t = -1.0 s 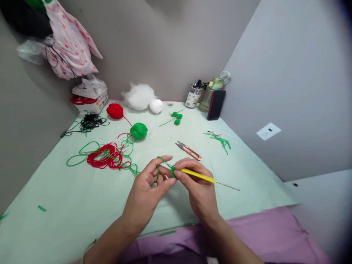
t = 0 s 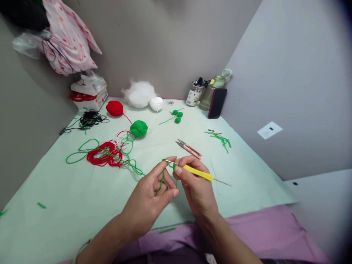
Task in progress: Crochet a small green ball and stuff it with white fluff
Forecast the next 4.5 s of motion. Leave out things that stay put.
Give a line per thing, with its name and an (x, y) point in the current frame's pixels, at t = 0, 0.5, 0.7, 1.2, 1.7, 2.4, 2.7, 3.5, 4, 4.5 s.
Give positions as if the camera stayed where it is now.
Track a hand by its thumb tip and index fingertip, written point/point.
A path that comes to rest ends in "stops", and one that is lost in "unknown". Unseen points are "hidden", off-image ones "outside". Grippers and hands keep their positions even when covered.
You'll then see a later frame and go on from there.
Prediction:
yellow-handled crochet hook: (201, 174) (202, 176) (201, 182) (202, 186) (207, 173) (215, 190) (211, 208) (215, 214) (213, 215) (206, 217)
small green crochet piece: (174, 168) (173, 167) (171, 166) (168, 169) (171, 174) (169, 173) (169, 170) (167, 173) (169, 173) (171, 172)
left hand: (181, 185)/(178, 161) (175, 171)/(167, 155) (172, 167)/(165, 153) (169, 168)/(164, 152) (171, 173)/(170, 153) (170, 169)/(168, 154) (172, 170)/(168, 153) (163, 164)/(168, 155) (163, 165)/(163, 156) (172, 168)/(168, 153)
right hand: (174, 168)/(181, 168) (174, 167)/(179, 166) (172, 169)/(177, 169) (172, 171)/(175, 172) (178, 172)/(173, 173) (184, 178)/(173, 177) (183, 183)/(172, 179) (183, 187)/(172, 181) (181, 186)/(172, 181) (179, 185)/(168, 179)

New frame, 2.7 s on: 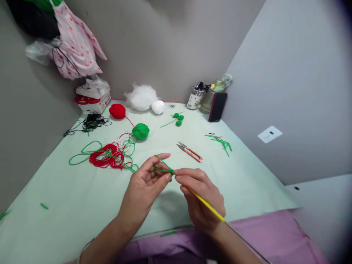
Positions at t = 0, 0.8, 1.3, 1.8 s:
yellow-handled crochet hook: (212, 210) (216, 216) (214, 217) (207, 219)
left hand: (174, 172)/(170, 156) (164, 166)/(170, 158) (165, 167)/(164, 158) (174, 171)/(169, 156)

